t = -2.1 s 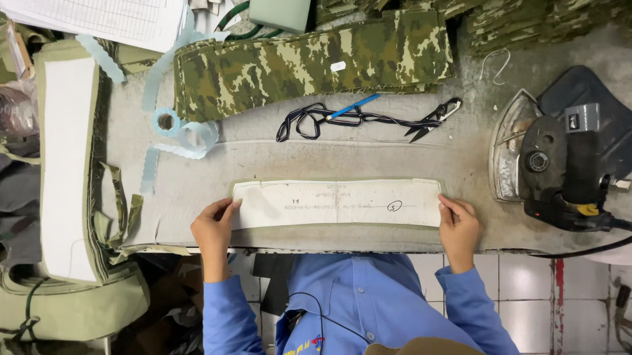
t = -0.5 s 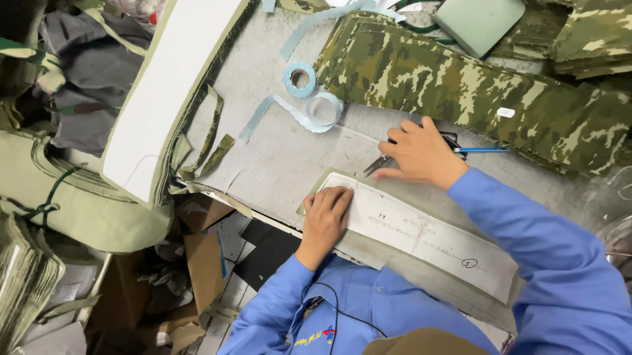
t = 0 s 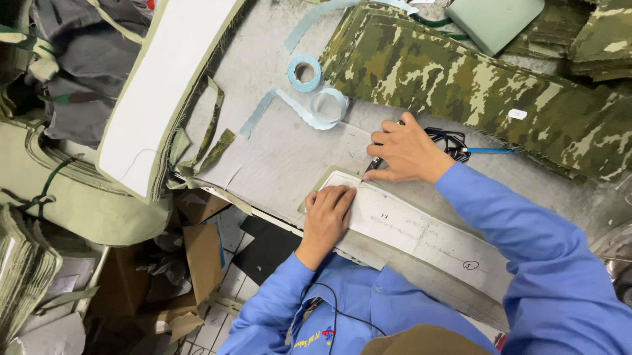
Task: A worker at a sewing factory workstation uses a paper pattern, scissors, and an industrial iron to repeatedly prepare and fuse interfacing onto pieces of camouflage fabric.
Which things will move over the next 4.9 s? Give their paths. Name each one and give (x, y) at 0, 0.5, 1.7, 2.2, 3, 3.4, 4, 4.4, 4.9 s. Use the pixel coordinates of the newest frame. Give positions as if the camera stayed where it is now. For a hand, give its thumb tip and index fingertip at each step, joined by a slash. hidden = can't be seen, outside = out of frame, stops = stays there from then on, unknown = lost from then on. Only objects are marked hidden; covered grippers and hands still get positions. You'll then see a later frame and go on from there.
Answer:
black thread snips on a cord: (375, 163) (373, 165) (512, 233) (530, 209) stops
industrial steam iron: (616, 281) (616, 281) (616, 281) (616, 281) (504, 290) (465, 257) (440, 235) (416, 218) (459, 259)
left hand: (349, 201)/(356, 191) (348, 203)/(356, 192) (495, 241)/(489, 243) (487, 249)/(499, 246) (471, 247)/(480, 241) (408, 218)/(419, 215) (370, 185)/(373, 185) (349, 199)/(362, 193) (367, 203)/(363, 190)
right hand: (363, 176)/(377, 154) (364, 177)/(376, 154) (507, 247)/(520, 229) (598, 265)/(607, 243) (542, 307)/(556, 289) (486, 272)/(495, 249) (449, 250)/(457, 227) (414, 230)/(423, 208) (469, 267)/(475, 246)

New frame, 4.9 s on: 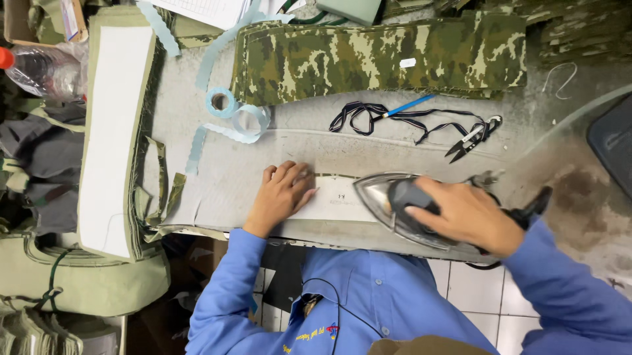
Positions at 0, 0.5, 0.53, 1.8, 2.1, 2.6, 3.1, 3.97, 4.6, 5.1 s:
white paper pattern: (354, 201) (370, 205) (370, 204) (377, 143) stops
industrial steam iron: (417, 209) (599, 193) (601, 192) (583, 187) stops
camouflage fabric piece with white interfacing: (354, 201) (354, 201) (354, 201) (483, 126) (389, 60) (378, 60) stops
light blue roll of sticker labels: (233, 111) (233, 111) (233, 111) (233, 111) (233, 111) (233, 111) (239, 118) (262, 115) (213, 112) (219, 115)
left hand: (315, 190)/(309, 181) (290, 187)/(281, 185) (291, 190)/(284, 189) (338, 156)/(352, 138) (303, 38)/(296, 33) (214, 149)/(201, 118) (322, 168)/(317, 176) (358, 183)/(348, 166) (189, 116)/(154, 97) (110, 151)/(77, 167)
right hand: (411, 210)/(416, 190) (623, 163)/outside (609, 167)/outside (560, 109)/outside (473, 63)/(521, 22) (401, 159)/(400, 154) (322, 202)/(325, 182) (368, 194)/(367, 185) (399, 59)/(417, 52) (407, 171)/(415, 174)

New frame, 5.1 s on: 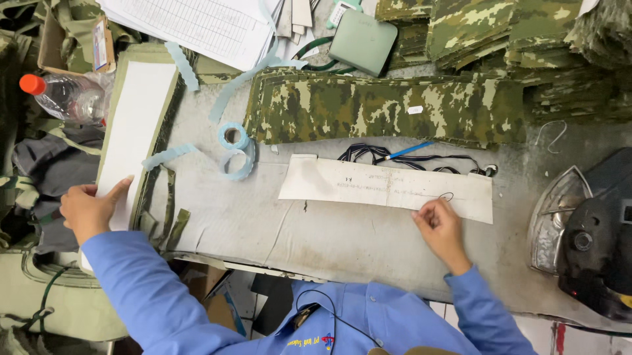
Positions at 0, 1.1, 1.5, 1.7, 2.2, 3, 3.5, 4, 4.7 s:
white paper pattern: (387, 187) (387, 187) (402, 191) (407, 215) (396, 242) (391, 243) (386, 239) stops
black thread snips on a cord: hidden hidden hidden (484, 185) (484, 185) (469, 184) (338, 191) (318, 191) (480, 209)
camouflage fabric piece with white interfacing: (128, 158) (386, 241) stops
left hand: (129, 177)/(95, 191) (331, 217)/(329, 211) (297, 172)/(291, 169) (286, 195)/(279, 192) (290, 230)/(284, 227) (289, 230)/(287, 228) (294, 235)/(301, 222) (301, 235)/(310, 221) (390, 229)/(385, 214)
right hand: (414, 213)/(422, 216) (442, 231)/(452, 223) (496, 207)/(505, 191) (512, 231)/(518, 216) (485, 258)/(487, 247) (473, 184)/(462, 179) (330, 201)/(344, 183) (312, 209)/(318, 185) (472, 220)/(481, 198)

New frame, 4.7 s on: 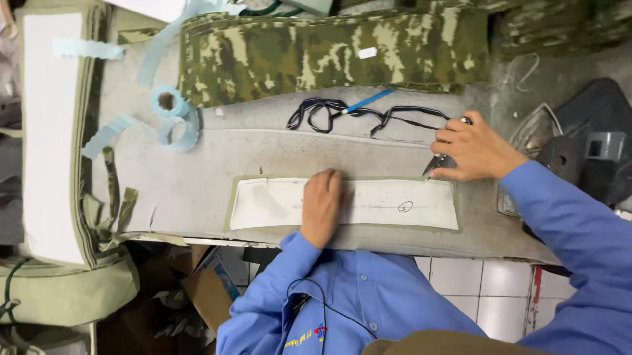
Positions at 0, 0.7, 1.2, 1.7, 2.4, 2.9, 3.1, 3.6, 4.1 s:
white paper pattern: (350, 202) (350, 202) (350, 202) (350, 202) (350, 202) (350, 202) (350, 202) (347, 205) (345, 216)
black thread snips on a cord: (439, 161) (436, 155) (430, 122) stops
industrial steam iron: (558, 163) (558, 163) (541, 189) (440, 211) (359, 197) (316, 190) (321, 198) (533, 210) (522, 195)
left hand: (347, 191)/(340, 175) (413, 186)/(412, 185) (402, 189)/(414, 183) (382, 192)/(391, 183) (280, 184)/(289, 179) (252, 205)/(256, 195) (264, 201)/(261, 177) (250, 198)/(235, 187) (243, 241)/(247, 236)
right hand: (430, 174)/(440, 150) (430, 170)/(432, 142) (567, 175)/(608, 162) (446, 215)/(448, 181) (337, 205)/(330, 174) (286, 206)/(274, 175) (294, 218)/(281, 187) (539, 193)/(583, 165) (382, 207)/(379, 183)

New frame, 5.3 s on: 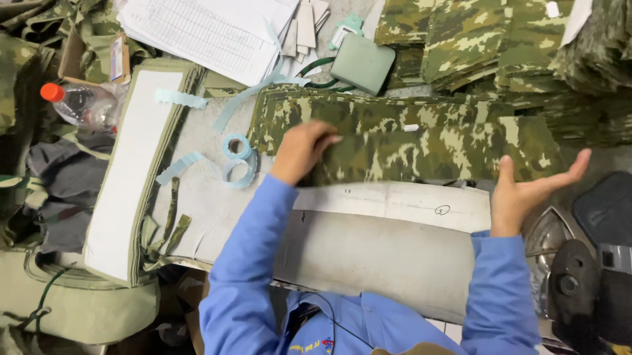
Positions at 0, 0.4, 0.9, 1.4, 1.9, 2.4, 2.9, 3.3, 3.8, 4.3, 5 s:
white paper pattern: (385, 201) (385, 201) (385, 201) (385, 201) (385, 201) (385, 201) (385, 201) (385, 201) (385, 201) (396, 197) (391, 252)
camouflage fabric piece with white interfacing: (430, 148) (390, 124) stops
camouflage fabric piece with white interfacing: (133, 173) (133, 173) (133, 173) (133, 173) (133, 173) (133, 173) (138, 157) (126, 160) (395, 269) (390, 251) (390, 251)
left hand: (339, 140)/(336, 133) (276, 125)/(256, 107) (184, 188)/(182, 185) (295, 233)/(286, 211) (275, 203)/(276, 194) (271, 190)/(270, 179) (132, 193)/(99, 199) (115, 187)/(77, 185) (347, 243)/(340, 236) (286, 180)/(284, 178) (294, 226)/(289, 223)
right hand: (509, 158)/(587, 154) (493, 160)/(505, 150) (299, 232)/(293, 228) (299, 215)/(305, 210) (333, 171)/(331, 169) (358, 143)/(352, 141) (376, 203)/(370, 187) (408, 265)/(403, 254) (457, 262)/(454, 258) (508, 224)/(512, 209) (491, 283)/(493, 274)

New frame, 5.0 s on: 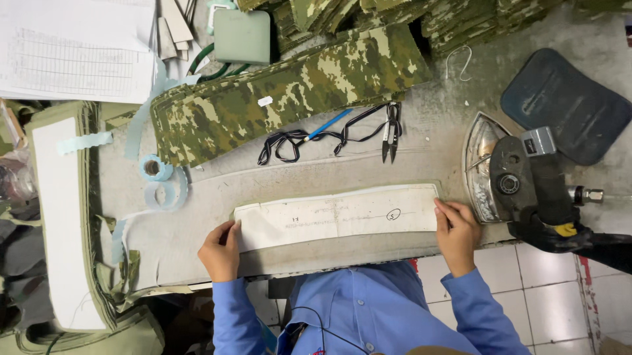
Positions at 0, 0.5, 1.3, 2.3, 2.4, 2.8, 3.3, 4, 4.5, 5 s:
black thread snips on a cord: (391, 135) (391, 135) (372, 136) (253, 187) (253, 187) (311, 179) (404, 167) (395, 137) stops
industrial steam iron: (523, 183) (523, 183) (523, 183) (523, 183) (523, 183) (523, 183) (523, 183) (523, 183) (464, 215) (395, 206)
left hand: (237, 225)/(232, 224) (237, 224)/(232, 222) (232, 216)/(229, 207) (268, 228)/(253, 211) (268, 228)/(254, 211) (275, 224)/(254, 210) (388, 187)/(386, 187) (392, 194)/(392, 192) (386, 199)/(390, 191) (310, 211)/(316, 203)
right hand: (437, 209)/(436, 201) (436, 206)/(433, 198) (373, 137)/(366, 133) (249, 200)/(249, 178) (250, 200)/(248, 179) (308, 196)/(309, 168) (403, 183)/(401, 160) (423, 152)/(419, 117) (460, 204)/(473, 187) (369, 215)/(379, 193)

